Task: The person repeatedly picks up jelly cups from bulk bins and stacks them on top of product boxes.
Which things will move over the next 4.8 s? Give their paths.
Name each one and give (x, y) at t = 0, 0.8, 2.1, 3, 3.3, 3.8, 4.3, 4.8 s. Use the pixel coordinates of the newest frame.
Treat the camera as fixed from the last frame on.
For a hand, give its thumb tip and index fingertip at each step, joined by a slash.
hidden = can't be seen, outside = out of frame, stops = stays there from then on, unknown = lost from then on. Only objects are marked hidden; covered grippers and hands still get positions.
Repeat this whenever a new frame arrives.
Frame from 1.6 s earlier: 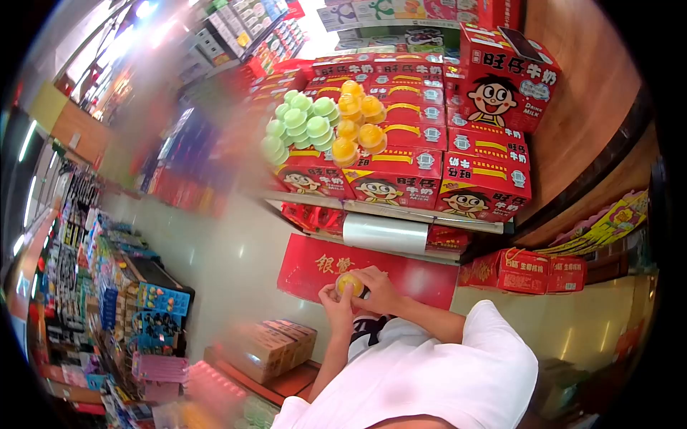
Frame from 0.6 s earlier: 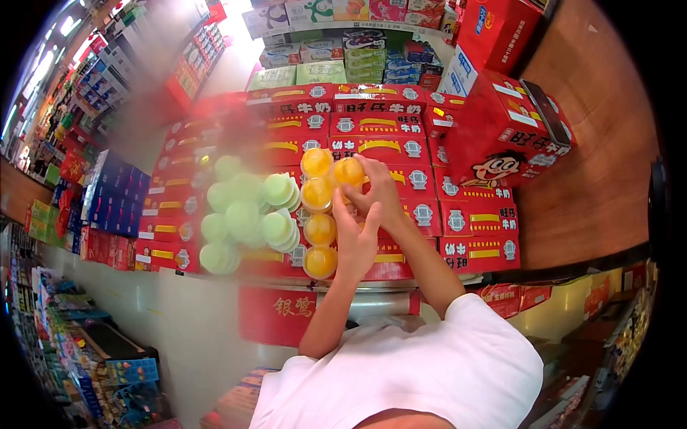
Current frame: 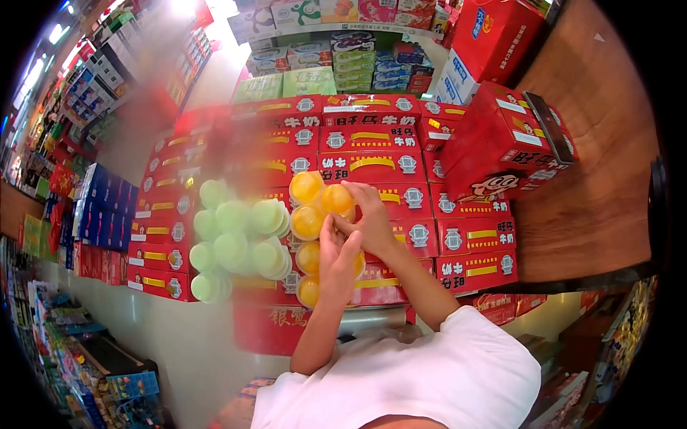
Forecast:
orange jelly cup: hidden hidden hidden hidden hidden hidden outside (347, 423)
left hand: (354, 233)/(336, 215) (360, 295)/(332, 260) outside outside outside outside outside outside/(334, 421)
right hand: (334, 218)/(345, 183) (344, 223)/(360, 190) outside outside outside outside outside outside/(353, 424)

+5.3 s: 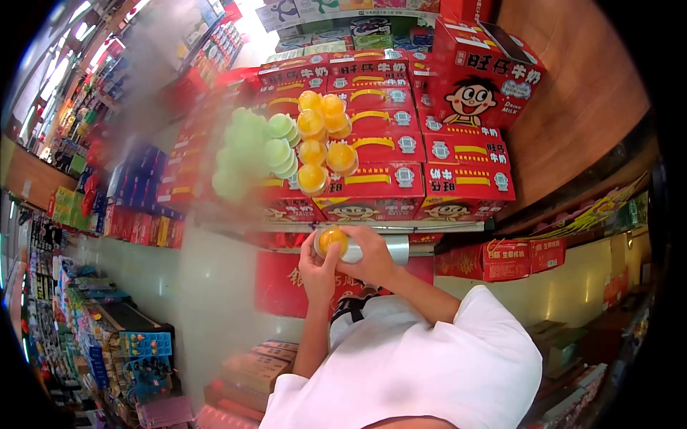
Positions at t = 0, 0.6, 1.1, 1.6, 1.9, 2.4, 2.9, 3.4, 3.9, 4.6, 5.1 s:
orange jelly cup: (332, 242) (311, 146) stops
orange jelly cup: hidden hidden hidden hidden hidden hidden hidden hidden hidden outside (311, 397)
left hand: (333, 245)/(319, 231) (315, 155)/(294, 145) (317, 152)/(294, 141) (317, 181)/(289, 163) (324, 247)/(308, 234) (352, 370)/(318, 364) outside outside outside outside (315, 398)/(301, 399)
right hand: (335, 262)/(341, 230) (311, 158)/(318, 132) (311, 156)/(317, 130) (319, 176)/(327, 148) (319, 233)/(319, 216) (326, 364)/(314, 365) outside outside outside outside (321, 401)/(309, 385)

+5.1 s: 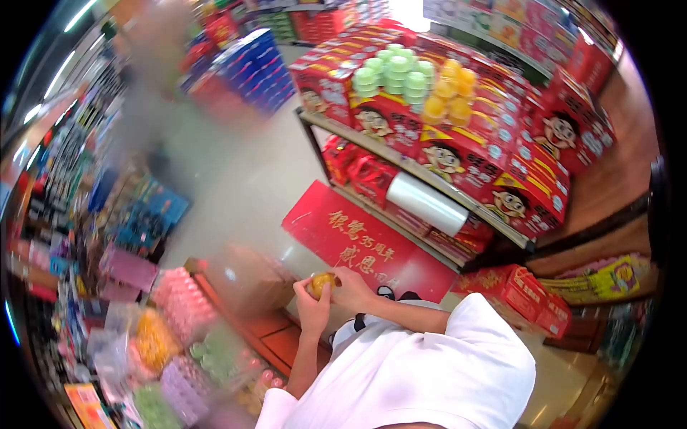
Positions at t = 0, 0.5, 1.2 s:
orange jelly cup: (321, 284) (414, 206) (437, 100)
left hand: (327, 285)/(310, 281) (423, 207)/(404, 201) (437, 111)/(427, 95)
right hand: (326, 295)/(327, 273) (411, 217)/(426, 196) (433, 110)/(446, 90)

